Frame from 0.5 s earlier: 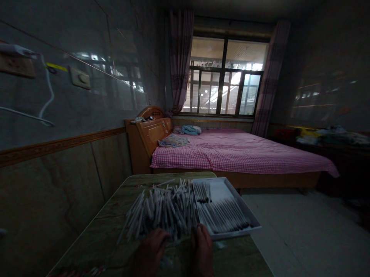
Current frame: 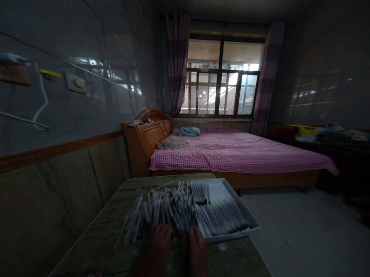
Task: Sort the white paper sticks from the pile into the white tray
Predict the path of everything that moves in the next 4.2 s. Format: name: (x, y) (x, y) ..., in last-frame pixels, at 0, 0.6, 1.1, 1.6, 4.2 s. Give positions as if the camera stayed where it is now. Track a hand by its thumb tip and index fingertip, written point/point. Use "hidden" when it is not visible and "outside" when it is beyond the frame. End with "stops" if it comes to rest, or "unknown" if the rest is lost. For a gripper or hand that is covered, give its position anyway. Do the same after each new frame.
white paper stick: hidden (159, 238) (156, 241) (154, 246) (206, 193)
left hand: (168, 241)/(176, 237) (140, 237)/(142, 234) (132, 240)/(134, 234) unknown
right hand: (186, 231)/(185, 232) (174, 243)/(171, 243) (173, 245)/(170, 244) (171, 248)/(167, 246) (207, 196)/(210, 195)

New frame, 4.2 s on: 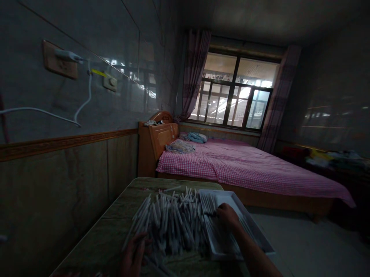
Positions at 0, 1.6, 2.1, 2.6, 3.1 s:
white paper stick: hidden hidden (155, 250) (133, 238) (138, 243)
left hand: (147, 239)/(144, 236) (160, 264)/(166, 258) (152, 248)/(149, 248) (138, 242)/(141, 243) (139, 240)/(143, 245)
right hand: (217, 208)/(220, 207) (189, 262)/(186, 268) (190, 263)/(184, 257) (186, 268)/(179, 262) (176, 252)/(178, 250)

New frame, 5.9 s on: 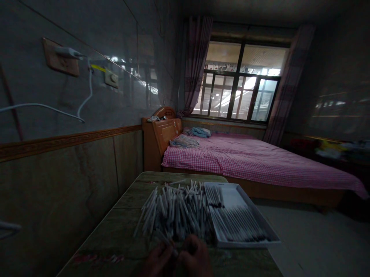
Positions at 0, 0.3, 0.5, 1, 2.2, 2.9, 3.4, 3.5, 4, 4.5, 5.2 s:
white paper stick: (166, 242) (166, 238) (155, 231) (154, 229) (159, 233) (160, 236) stops
left hand: (171, 244)/(173, 245) (173, 237)/(169, 238) (159, 234)/(158, 229) (158, 232)/(157, 229) (167, 234)/(162, 231) (172, 237)/(166, 234) (172, 237)/(167, 236) (173, 237)/(167, 237) (171, 235)/(168, 237) stops
right hand: (181, 256)/(187, 255) (184, 236)/(190, 249) (186, 232)/(183, 234) (178, 232)/(174, 234) (184, 244)/(179, 241) (183, 244)/(181, 244) (181, 245)/(179, 246) (180, 246)/(178, 246) (181, 246)/(178, 248) (181, 247)/(177, 249) (181, 243)/(179, 248)

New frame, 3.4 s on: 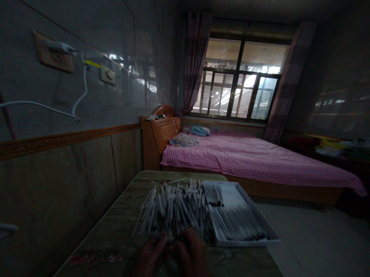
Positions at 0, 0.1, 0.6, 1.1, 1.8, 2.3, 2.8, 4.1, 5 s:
left hand: (171, 236)/(166, 236) (171, 236)/(166, 236) (170, 235)/(167, 237) (170, 240)/(167, 241) (170, 238)/(166, 239) (170, 238)/(168, 239) (171, 239)/(168, 241) (172, 242)/(170, 245) (171, 241)/(169, 245)
right hand: (180, 245)/(178, 246) (179, 246)/(177, 246) (180, 246)/(177, 247) (179, 247)/(175, 249) (180, 242)/(178, 248) (180, 243)/(178, 247) (180, 244)/(177, 249) (177, 253)/(173, 247) (178, 245)/(171, 254)

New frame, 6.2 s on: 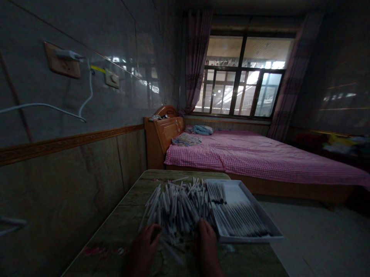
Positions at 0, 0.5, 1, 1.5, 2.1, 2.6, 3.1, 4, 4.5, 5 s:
white paper stick: hidden hidden hidden hidden (179, 217) (166, 227) (168, 229) (168, 233) (220, 195) (225, 193)
left hand: (156, 233)/(162, 231) (139, 223)/(142, 221) (151, 217)/(153, 213) (152, 218)/(153, 218) (140, 211)/(142, 210) (150, 220)/(150, 217) (155, 218)/(153, 217) (160, 218)/(158, 217) (134, 216)/(137, 215) (138, 217)/(139, 215)
right hand: (200, 218)/(199, 230) (197, 220)/(196, 231) (196, 220)/(196, 232) (194, 221)/(195, 233) (189, 225)/(190, 237) (183, 235)/(179, 240) (183, 237)/(179, 241) (173, 238)/(183, 250) (223, 199)/(220, 204) (229, 196)/(232, 200)

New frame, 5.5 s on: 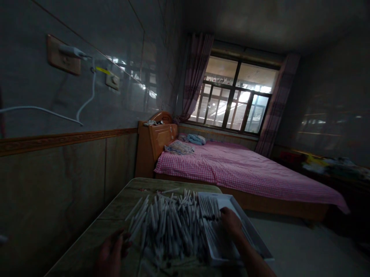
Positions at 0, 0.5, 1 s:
right hand: (223, 213)/(220, 213) (182, 273)/(176, 266) (161, 275)/(157, 266)

